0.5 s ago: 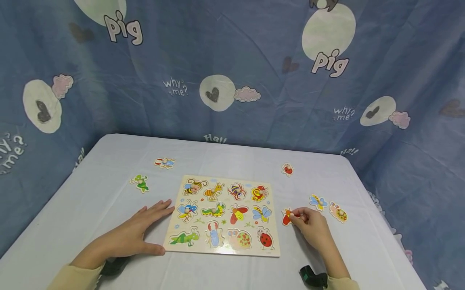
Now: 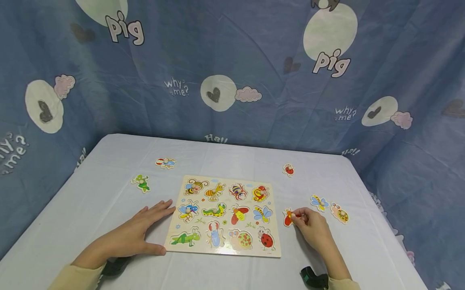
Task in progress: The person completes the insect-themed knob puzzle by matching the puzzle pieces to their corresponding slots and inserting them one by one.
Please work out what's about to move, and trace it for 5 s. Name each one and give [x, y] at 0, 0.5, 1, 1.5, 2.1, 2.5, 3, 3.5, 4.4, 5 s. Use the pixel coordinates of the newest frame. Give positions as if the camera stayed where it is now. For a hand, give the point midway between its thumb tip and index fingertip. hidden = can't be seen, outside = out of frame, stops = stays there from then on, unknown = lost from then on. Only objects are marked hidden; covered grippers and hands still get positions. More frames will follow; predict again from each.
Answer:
red-winged firefly puzzle piece: [291, 217] [290, 217] [282, 214] [267, 212] [248, 212] [240, 213] stops
right hand: [285, 216] [284, 216] [275, 213] [260, 209] [242, 210] [235, 210] [232, 212] [232, 213] [233, 213] [258, 201]

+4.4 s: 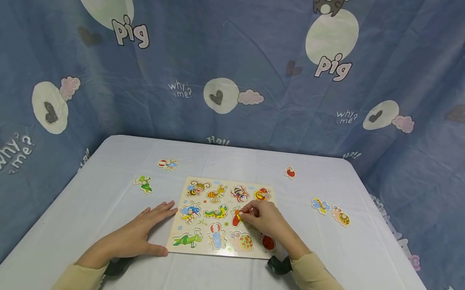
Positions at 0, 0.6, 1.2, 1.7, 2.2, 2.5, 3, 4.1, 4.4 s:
right hand: [235, 214] [259, 203] [289, 192] [307, 193] [315, 197] [316, 201] [315, 206] stops

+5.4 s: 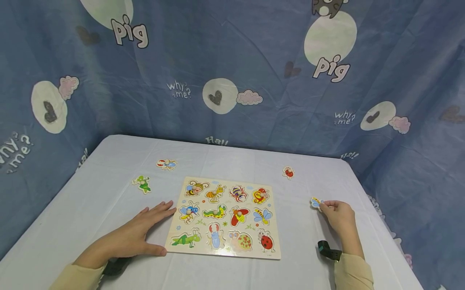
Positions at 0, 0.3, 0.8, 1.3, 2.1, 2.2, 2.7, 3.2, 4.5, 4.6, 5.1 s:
blue butterfly puzzle piece: [318, 204] [316, 202] [308, 199] [295, 199] [273, 206] [270, 207] [262, 212] stops
right hand: [314, 205] [313, 203] [303, 199] [290, 198] [269, 204] [267, 206] [259, 211] [256, 212] stops

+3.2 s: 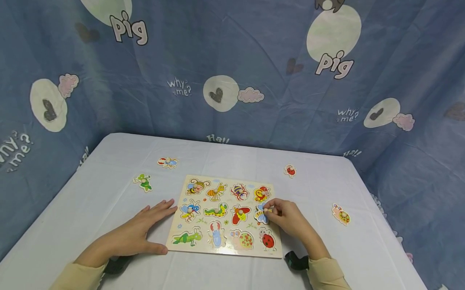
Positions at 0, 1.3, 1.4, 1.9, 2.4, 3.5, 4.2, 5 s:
right hand: [258, 211] [258, 212] [259, 213] [259, 214] [259, 215] [259, 216] [259, 214] [220, 181]

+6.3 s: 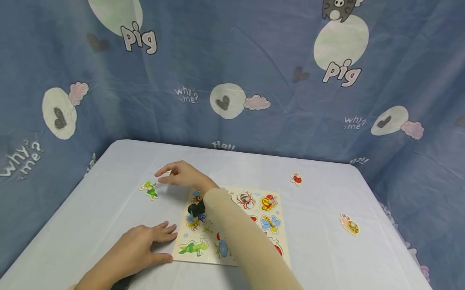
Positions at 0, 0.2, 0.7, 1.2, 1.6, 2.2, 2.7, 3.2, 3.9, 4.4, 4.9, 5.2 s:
green grasshopper puzzle piece: [150, 190] [150, 190] [150, 191] [153, 192] [160, 190] [174, 187] [188, 191] [203, 199] [209, 216] [201, 234] [193, 243] [192, 245]
right hand: [152, 178] [148, 181] [144, 187] [146, 190] [154, 186] [170, 184] [184, 188] [200, 198] [206, 215] [198, 233] [189, 243] [188, 245]

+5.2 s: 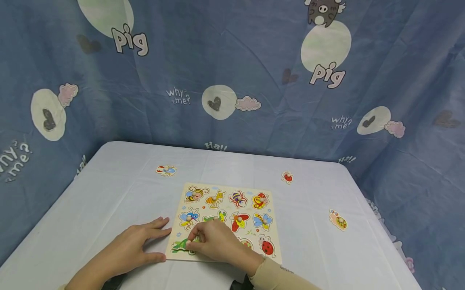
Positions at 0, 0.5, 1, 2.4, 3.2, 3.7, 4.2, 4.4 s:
right hand: [181, 244] [182, 244] [181, 243] [177, 191] [160, 166] [158, 169] stops

